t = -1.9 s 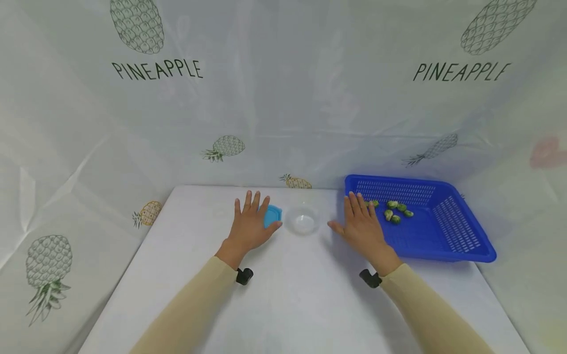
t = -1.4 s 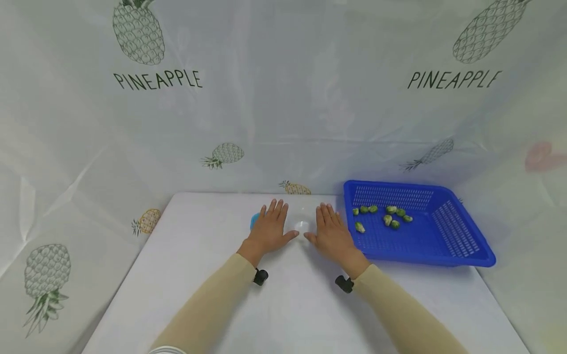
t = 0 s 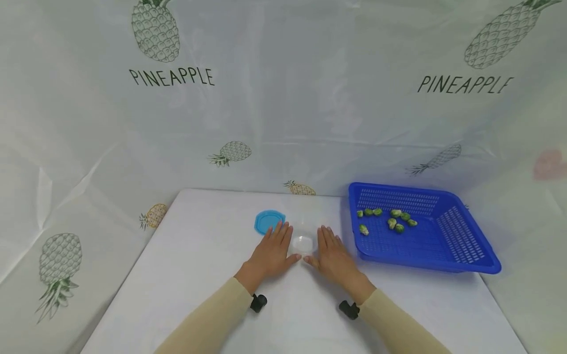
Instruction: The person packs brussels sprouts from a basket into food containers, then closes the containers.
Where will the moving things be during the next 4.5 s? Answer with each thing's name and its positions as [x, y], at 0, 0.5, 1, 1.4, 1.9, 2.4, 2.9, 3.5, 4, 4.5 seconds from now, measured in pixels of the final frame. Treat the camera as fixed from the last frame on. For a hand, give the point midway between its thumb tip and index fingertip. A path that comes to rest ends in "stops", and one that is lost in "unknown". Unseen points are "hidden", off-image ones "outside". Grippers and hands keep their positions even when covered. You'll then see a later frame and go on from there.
clear plastic container: [303, 242] [300, 256] [300, 265] stops
left hand: [296, 244] [293, 259] [290, 266] [284, 261] stops

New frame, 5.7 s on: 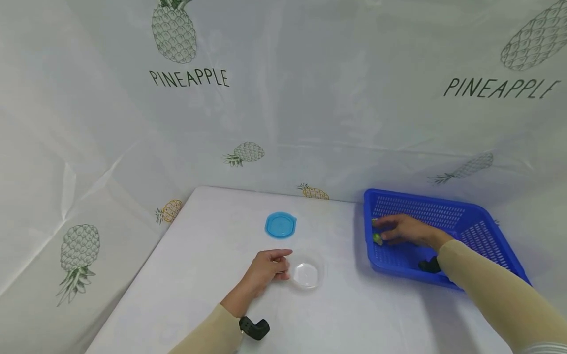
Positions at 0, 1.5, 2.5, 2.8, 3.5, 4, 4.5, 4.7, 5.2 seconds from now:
brussels sprout: [377, 239] [382, 228] [386, 217] [386, 216] [387, 213] [381, 215] [366, 224] [360, 228] [344, 237]
right hand: [381, 234] [384, 232] [388, 221] [390, 216] [392, 214] [386, 215] [370, 224] [364, 229] [349, 239]

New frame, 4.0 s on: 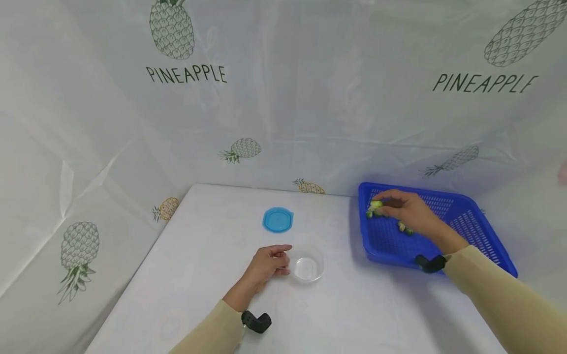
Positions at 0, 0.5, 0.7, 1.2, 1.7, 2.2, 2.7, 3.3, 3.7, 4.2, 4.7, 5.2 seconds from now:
brussels sprout: [376, 206] [362, 214] [356, 218] [342, 227] [321, 239] [307, 248] [303, 252] [302, 254] [302, 254] [303, 264] stops
right hand: [380, 206] [365, 215] [360, 219] [346, 229] [323, 242] [309, 251] [304, 255] [302, 258] [303, 259] [305, 259] [305, 251] [307, 245]

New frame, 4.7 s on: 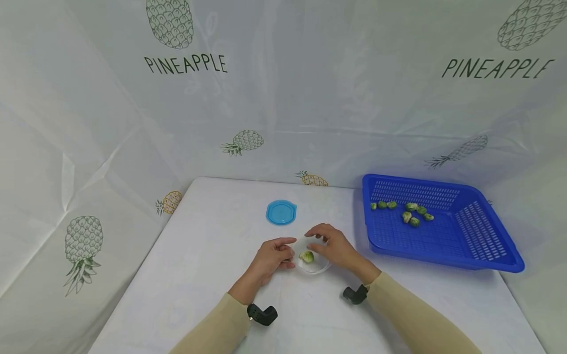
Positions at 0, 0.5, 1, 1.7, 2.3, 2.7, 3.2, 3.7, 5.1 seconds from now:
right hand: [308, 244] [311, 238] [317, 228] [349, 207] [373, 189] [385, 183] [392, 189] [392, 194] [397, 203]

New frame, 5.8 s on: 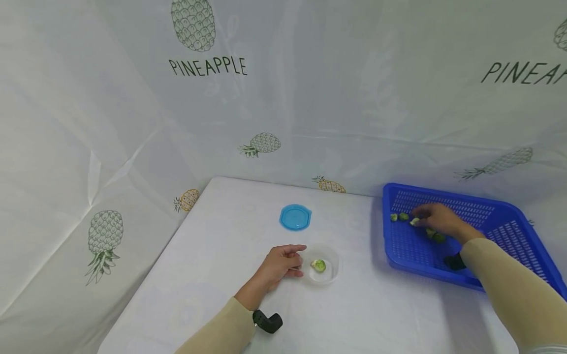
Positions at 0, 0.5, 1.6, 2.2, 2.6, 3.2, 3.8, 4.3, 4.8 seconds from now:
brussels sprout: [415, 221] [415, 222] [412, 209] [412, 207] [412, 207] [406, 207] [393, 209] [381, 212] [369, 218]
right hand: [420, 221] [421, 223] [415, 210] [418, 208] [418, 208] [412, 208] [400, 209] [388, 214] [375, 221]

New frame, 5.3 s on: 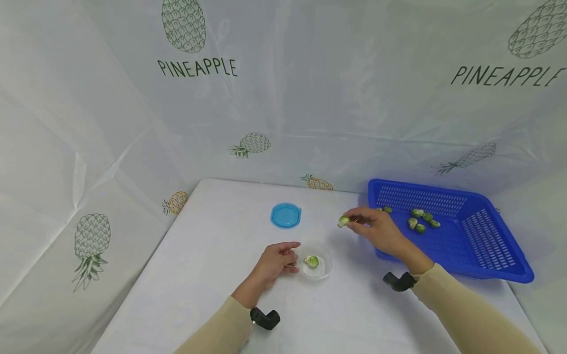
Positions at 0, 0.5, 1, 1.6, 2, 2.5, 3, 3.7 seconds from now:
brussels sprout: [344, 221] [327, 235] [322, 249] [322, 255] [323, 261] stops
right hand: [349, 224] [332, 239] [324, 253] [324, 260] [324, 258] [323, 251] [325, 245] [351, 218]

